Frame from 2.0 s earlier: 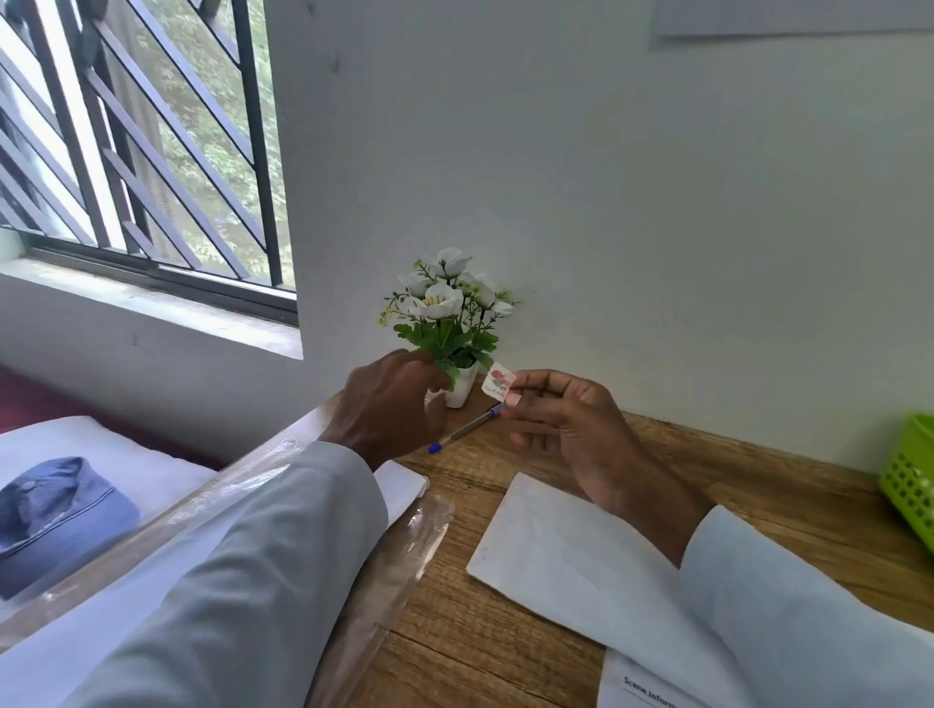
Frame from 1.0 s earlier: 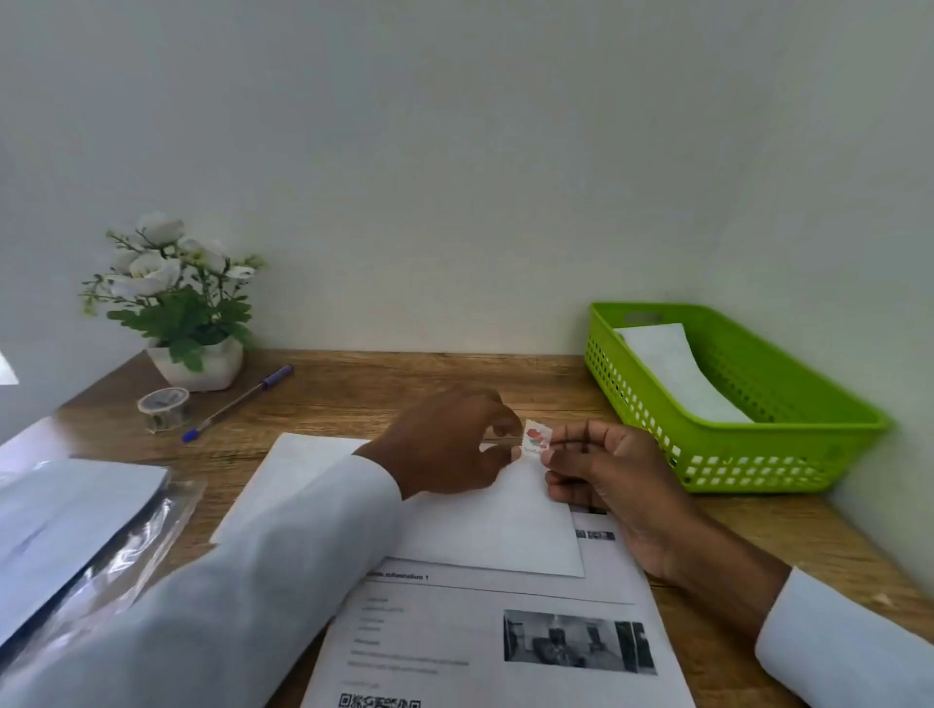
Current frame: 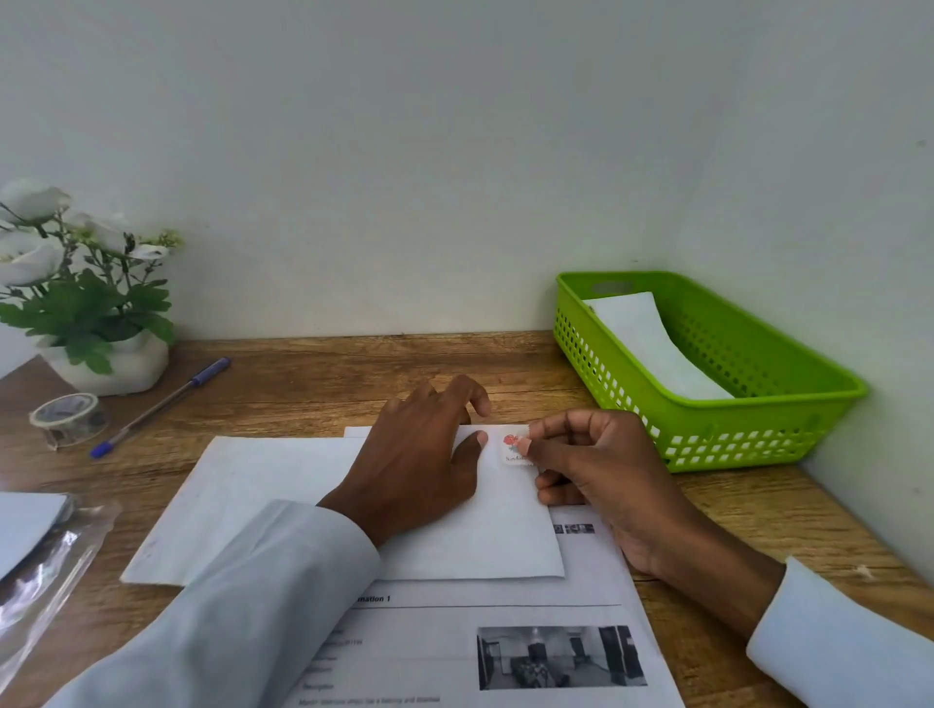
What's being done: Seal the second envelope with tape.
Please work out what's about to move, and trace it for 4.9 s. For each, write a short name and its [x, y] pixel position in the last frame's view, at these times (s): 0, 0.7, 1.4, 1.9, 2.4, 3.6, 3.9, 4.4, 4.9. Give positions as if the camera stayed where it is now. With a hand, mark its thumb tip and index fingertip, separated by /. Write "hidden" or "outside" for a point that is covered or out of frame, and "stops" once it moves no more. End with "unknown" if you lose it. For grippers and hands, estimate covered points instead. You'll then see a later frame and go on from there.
small sticker with red flower print: [515, 447] [521, 441] [517, 455] [518, 456] [515, 456] [517, 462] [518, 463] [517, 457] [521, 293]
plain white envelope: [358, 504] [355, 503] [356, 501] [355, 501] [354, 501] [362, 504] [363, 503] [361, 504] [413, 423]
left hand: [484, 430]/[490, 408] [488, 438]/[500, 425] [490, 435]/[497, 436] [498, 434]/[496, 438] [507, 440]/[495, 442] [515, 461]/[501, 450] [510, 469]/[503, 444] [507, 439]/[504, 449] [462, 302]/[439, 346]
right hand: [511, 441]/[523, 442] [525, 437]/[532, 437] [512, 451]/[533, 433] [512, 449]/[536, 427] [503, 441]/[533, 438] [504, 467]/[526, 467] [511, 451]/[532, 470] [512, 484]/[519, 477] [500, 429]/[493, 399]

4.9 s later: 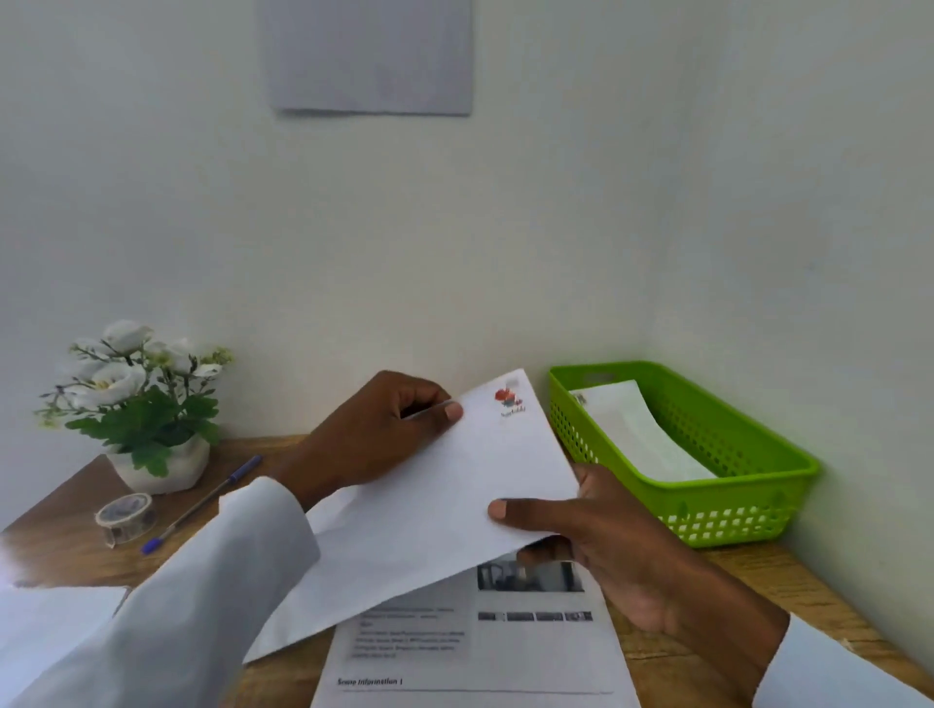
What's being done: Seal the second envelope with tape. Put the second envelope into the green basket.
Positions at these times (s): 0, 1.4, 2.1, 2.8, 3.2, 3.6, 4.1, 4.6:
small sticker with red flower print: [508, 397] [571, 366] [574, 373] stops
plain white envelope: [423, 511] [641, 424] [634, 423] stops
printed paper sheet: [474, 657] [474, 657] [474, 657] outside [454, 681] [397, 575] [396, 530] [401, 487]
left hand: [461, 406]/[444, 443] [579, 384]/[554, 370] [565, 349]/[515, 365] [424, 573]/[397, 512] [401, 550]/[393, 529] [315, 464]/[320, 462] [349, 509]/[352, 483] [332, 504]/[341, 467]
right hand: [495, 513]/[490, 487] [662, 390]/[668, 382] [622, 346]/[640, 350] [428, 564]/[438, 545] [414, 540]/[419, 529] [451, 483]/[459, 461] [467, 473]/[460, 462] [475, 481]/[463, 463]

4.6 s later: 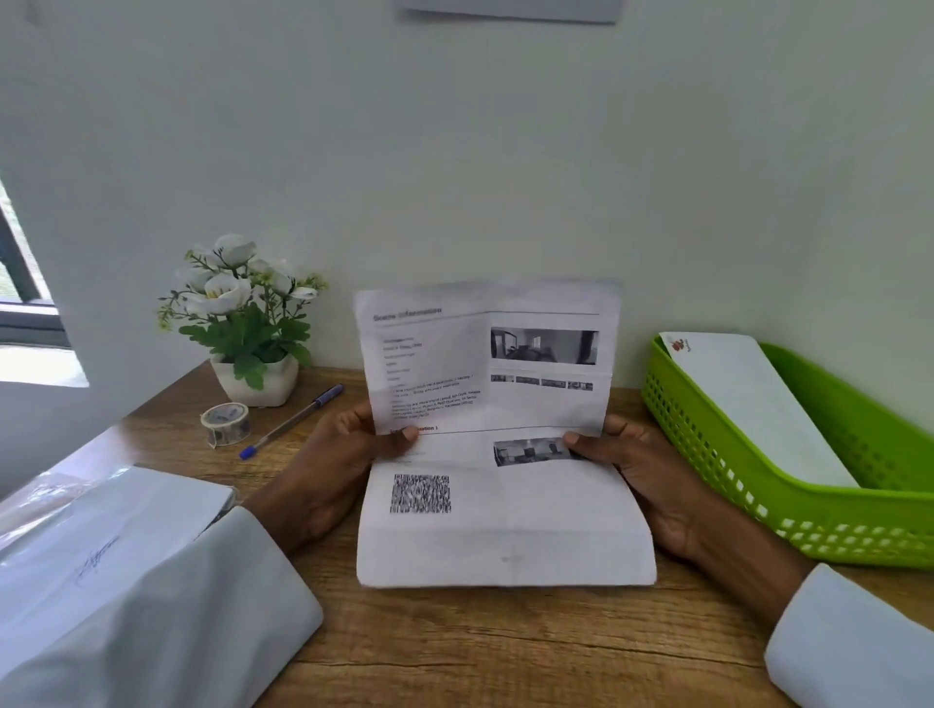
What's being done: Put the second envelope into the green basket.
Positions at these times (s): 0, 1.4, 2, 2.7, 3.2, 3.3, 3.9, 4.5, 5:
printed paper sheet: [496, 438] [488, 464] [491, 446] [480, 479] [479, 482] [479, 480] [499, 475] stops
white envelope with handwriting: [80, 562] [80, 562] [80, 562] [80, 562] [80, 562] [80, 562] [80, 562] [38, 667] [38, 653]
left hand: [419, 443]/[427, 408] [435, 449]/[436, 400] [475, 436]/[476, 434] [417, 462]/[401, 402] [447, 480]/[456, 435] [448, 480]/[456, 434] [305, 458]/[324, 445] [125, 550]/[97, 484] [67, 524]/[71, 456]
right hand: [566, 445]/[552, 424] [561, 453]/[560, 410] [522, 454]/[513, 442] [560, 470]/[569, 438] [512, 493]/[510, 445] [512, 490]/[509, 444] [279, 447]/[282, 426] [99, 546]/[161, 473] [129, 502]/[143, 470]

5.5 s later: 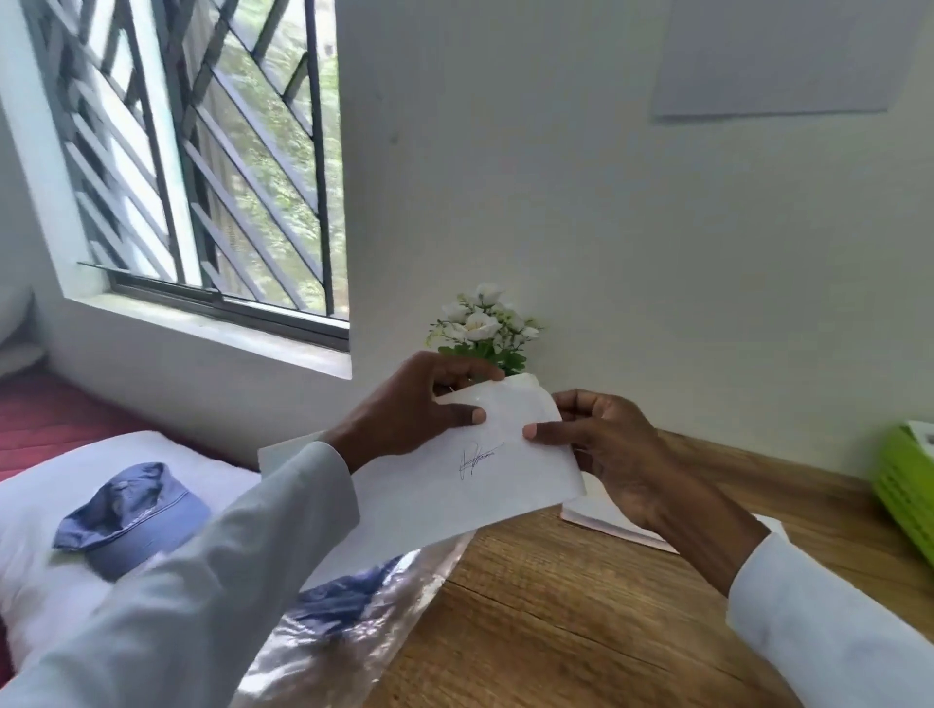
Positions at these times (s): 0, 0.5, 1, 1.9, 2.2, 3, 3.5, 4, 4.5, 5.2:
printed paper sheet: [628, 518] [628, 518] [628, 518] [628, 518] [628, 518] [679, 526] [725, 548] [809, 478] [813, 456] [799, 531]
white envelope with handwriting: [423, 482] [633, 506] [657, 508] [674, 467] [679, 475] [582, 442] [583, 450] [553, 422] [537, 413] [577, 434]
left hand: [484, 413]/[502, 378] [701, 456]/[732, 428] [744, 462]/[759, 417] [691, 540]/[710, 398] [713, 583]/[709, 411] [593, 505]/[601, 396] [595, 514]/[603, 403] [561, 484]/[561, 374] [550, 477]/[541, 366] [561, 493]/[610, 393]
right hand: [528, 437]/[531, 415] [752, 481]/[785, 484] [774, 484]/[790, 459] [794, 478]/[750, 451] [804, 483]/[750, 461] [686, 529]/[689, 487] [697, 553]/[690, 501] [793, 479]/[786, 468] [799, 456]/[788, 443] [761, 509]/[754, 503]

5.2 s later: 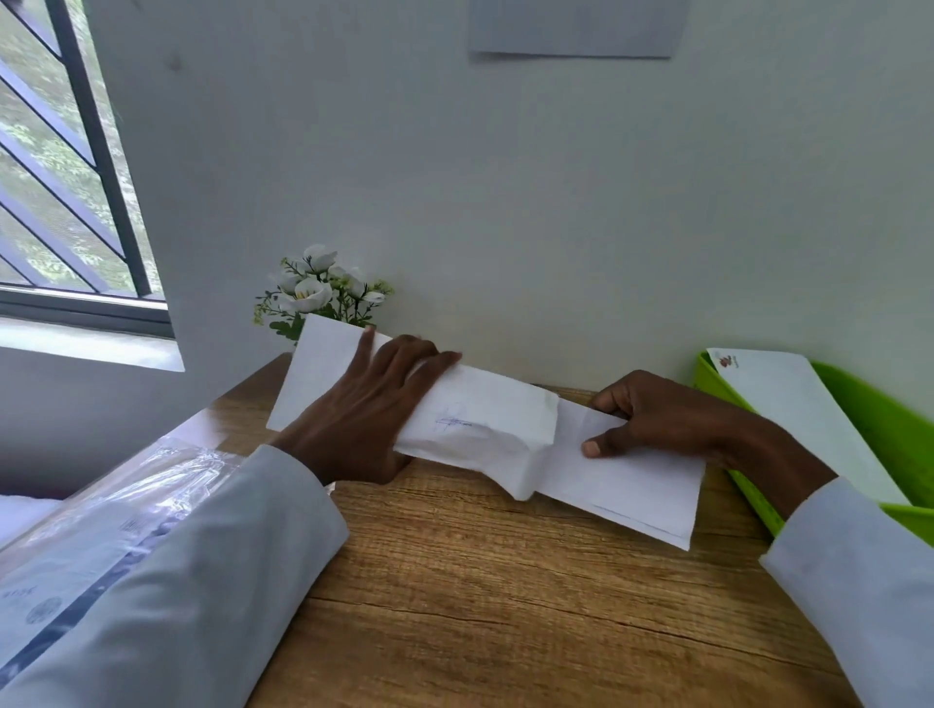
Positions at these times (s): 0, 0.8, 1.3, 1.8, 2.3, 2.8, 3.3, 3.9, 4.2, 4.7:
printed paper sheet: [598, 467] [579, 437] hidden hidden hidden hidden hidden hidden hidden hidden
white envelope with handwriting: [416, 401] [428, 405] [437, 403] [450, 411] [464, 379] [499, 477] [537, 498] [546, 524] [545, 536] [544, 545]
left hand: [409, 465]/[448, 354] [433, 469]/[456, 354] [449, 467]/[461, 351] [467, 475]/[477, 354] [526, 425]/[460, 326] [517, 377]/[469, 339] [502, 405]/[475, 317] [500, 382]/[492, 365] [497, 387]/[495, 384] [513, 397]/[499, 398]
right hand: [584, 447]/[580, 442] [568, 424]/[569, 415] [561, 420]/[549, 413] [546, 425]/[546, 434] [556, 359]/[531, 368] [546, 398]/[536, 390] [552, 390]/[585, 347] [549, 390]/[546, 371] [550, 387]/[551, 389] [520, 400]/[520, 402]

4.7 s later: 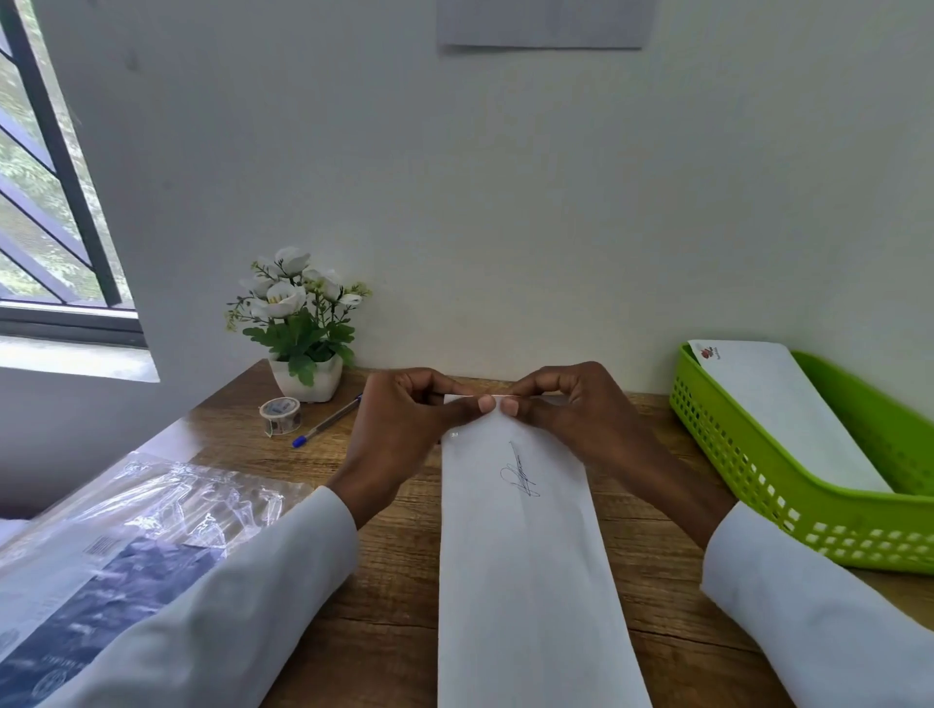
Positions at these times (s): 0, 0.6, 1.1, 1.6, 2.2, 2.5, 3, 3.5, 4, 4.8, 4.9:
white envelope with handwriting: [528, 547] [514, 533] [638, 553] [525, 527] [532, 550] [521, 548] [502, 539] [503, 529] [532, 492] [486, 501] [487, 500]
left hand: [492, 398]/[478, 399] [457, 376]/[432, 396] [468, 371]/[489, 390] [456, 384]/[457, 384] [497, 414]/[494, 417] [479, 410]/[488, 412] [479, 396]/[482, 401] [453, 377]/[467, 380] [422, 353]/[426, 335] [366, 474]/[380, 471] [364, 471]/[385, 477]
right hand: [500, 400]/[501, 402] [489, 378]/[499, 386] [507, 401]/[508, 410] [520, 394]/[518, 373] [494, 412]/[495, 416] [518, 411]/[511, 413] [509, 400]/[508, 406] [538, 384]/[538, 382] [532, 431]/[524, 418] [481, 565]/[464, 541] [472, 552]/[464, 534]

